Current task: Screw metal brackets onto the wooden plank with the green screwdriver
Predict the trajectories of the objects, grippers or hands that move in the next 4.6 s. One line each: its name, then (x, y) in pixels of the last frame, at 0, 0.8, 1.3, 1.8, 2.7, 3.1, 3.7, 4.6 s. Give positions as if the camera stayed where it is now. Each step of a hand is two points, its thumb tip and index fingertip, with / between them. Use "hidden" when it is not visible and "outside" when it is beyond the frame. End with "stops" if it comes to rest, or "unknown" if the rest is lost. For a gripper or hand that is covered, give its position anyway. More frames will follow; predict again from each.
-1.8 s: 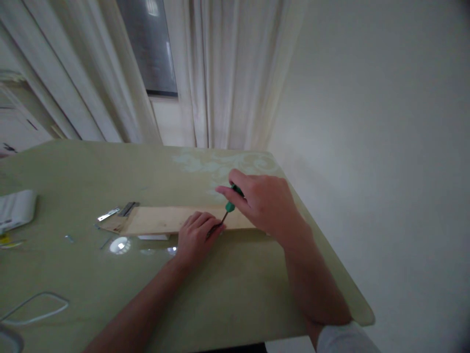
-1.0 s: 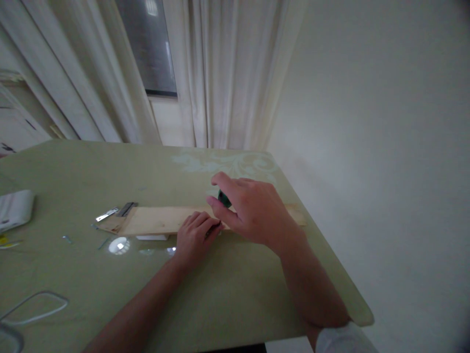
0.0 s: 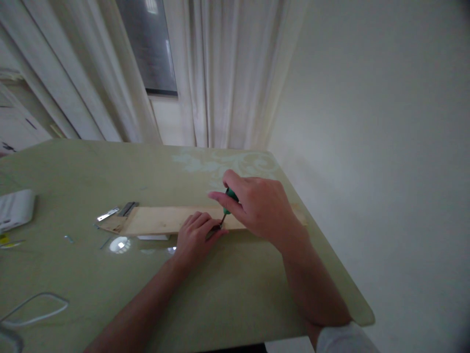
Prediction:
right hand: (216, 192)/(225, 189) (222, 201)/(213, 192) (221, 200)/(215, 191) (219, 200)/(215, 192) (218, 199)/(216, 192) (217, 200)/(217, 195) (214, 201)/(218, 197) (220, 202)/(216, 194)

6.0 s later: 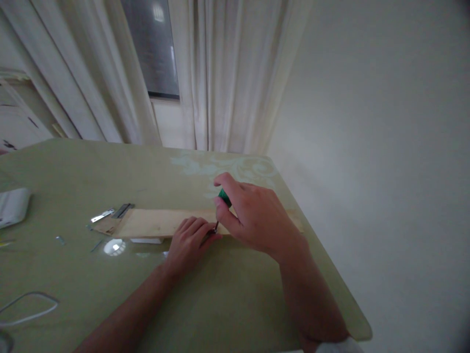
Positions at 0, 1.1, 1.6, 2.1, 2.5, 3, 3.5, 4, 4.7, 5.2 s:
green screwdriver: (223, 200) (238, 212) (255, 231) (245, 181) (237, 196) (248, 193) (243, 195) (243, 197) (245, 194) (246, 194)
small flat metal bracket: (210, 233) hidden hidden (206, 257) stops
left hand: (215, 232)/(215, 230) (219, 229)/(216, 232) (220, 230)/(217, 233) (216, 228)/(214, 231) (209, 223)/(209, 222) (141, 190)/(143, 187) (121, 217)/(116, 218) (94, 219)/(99, 213) (196, 240)/(206, 242) (197, 252)/(207, 251)
right hand: (215, 201)/(217, 190) (245, 204)/(253, 203) (267, 249)/(262, 243) (255, 194)/(247, 196) (250, 205)/(241, 210) (260, 202)/(250, 208) stops

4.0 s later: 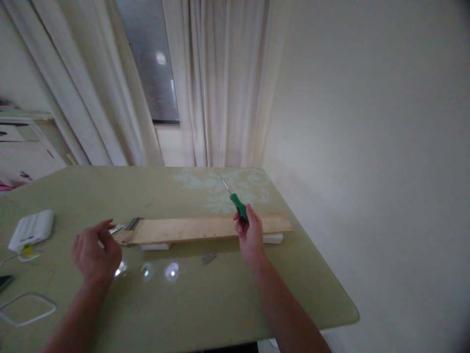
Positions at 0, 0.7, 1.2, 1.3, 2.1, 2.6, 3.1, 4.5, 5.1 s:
green screwdriver: (235, 200) (237, 199) (238, 198) (238, 199) (231, 201) (243, 198) (232, 200) (258, 242) (256, 248)
small flat metal bracket: (209, 258) (209, 258) (209, 258) (211, 255) (163, 272) (107, 221) hidden hidden hidden
left hand: (113, 228)/(117, 223) (199, 243)/(207, 244) (200, 253)/(209, 252) (206, 259)/(211, 255) (173, 263)/(177, 265) (112, 220)/(105, 219) (124, 219)/(121, 221) (118, 229)/(119, 242) (121, 236)/(120, 250)
right hand: (247, 204)/(241, 213) (249, 203)/(242, 212) (249, 203)/(242, 212) (249, 203)/(242, 212) (241, 207)/(238, 205) (234, 212)/(241, 205) (233, 212)/(236, 205) (243, 240)/(249, 258) (248, 250)/(255, 265)

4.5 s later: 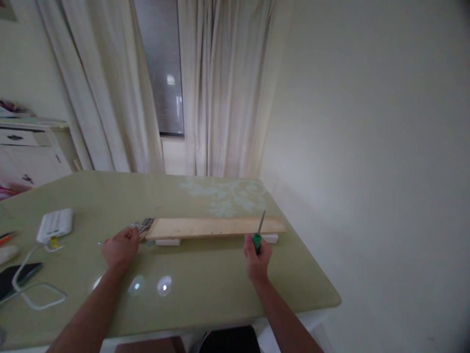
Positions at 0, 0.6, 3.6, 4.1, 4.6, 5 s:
green screwdriver: (258, 237) (256, 244) hidden hidden (321, 229) (268, 225)
left hand: (133, 227)/(133, 240) (136, 234)/(134, 247) (140, 235)/(140, 246) (136, 237)/(133, 248) (185, 235)/(183, 212) (178, 245)/(191, 221)
right hand: (246, 235)/(251, 252) (249, 246)/(255, 260) unknown

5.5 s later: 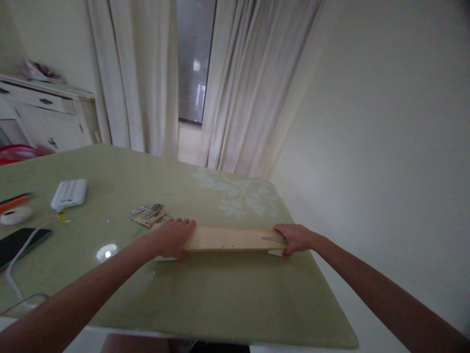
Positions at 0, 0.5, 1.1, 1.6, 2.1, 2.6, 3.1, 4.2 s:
green screwdriver: (278, 239) (238, 212) (214, 190) (237, 233) (211, 220) (204, 214) (199, 221) (199, 221)
long wooden plank: (228, 239) (193, 223) (169, 206) (162, 208) stops
white support block: (167, 258) (123, 257) (107, 241) (111, 237) stops
white support block: (276, 252) (240, 225) (218, 203) stops
left hand: (181, 255)/(191, 233) (142, 250)/(155, 223) (128, 236)/(134, 214) (222, 243)/(221, 226) (203, 228)/(204, 227) (194, 219)/(196, 220) (232, 243)/(237, 240) (276, 293)/(264, 292)
right hand: (284, 257)/(274, 235) (248, 227)/(238, 212) (224, 206)/(213, 192) (239, 215)/(226, 223) (241, 217)/(237, 217) (231, 226)/(228, 224) (213, 258)/(205, 247) (209, 244)/(211, 242)

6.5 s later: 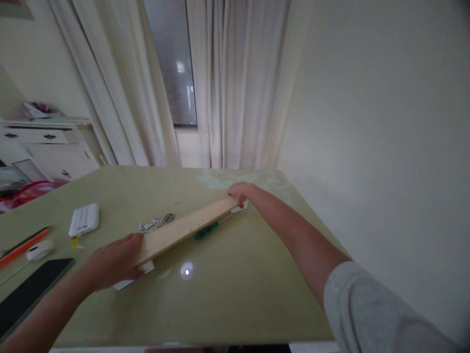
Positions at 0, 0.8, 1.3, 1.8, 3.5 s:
green screwdriver: (211, 228) (211, 228) (211, 228) (211, 228) (259, 212)
long wooden plank: (185, 227) (264, 234) (247, 230) stops
white support block: (137, 275) (215, 251) (199, 250) (196, 247) (196, 247)
white support block: (239, 208) (325, 248) (305, 241) hidden (305, 237)
left hand: (141, 270)/(142, 251) (219, 251)/(223, 229) (199, 249)/(207, 228) unknown
right hand: (234, 205)/(232, 199) (332, 252)/(319, 231) (311, 247)/(298, 225) (286, 259)/(279, 235) (258, 232)/(257, 226)

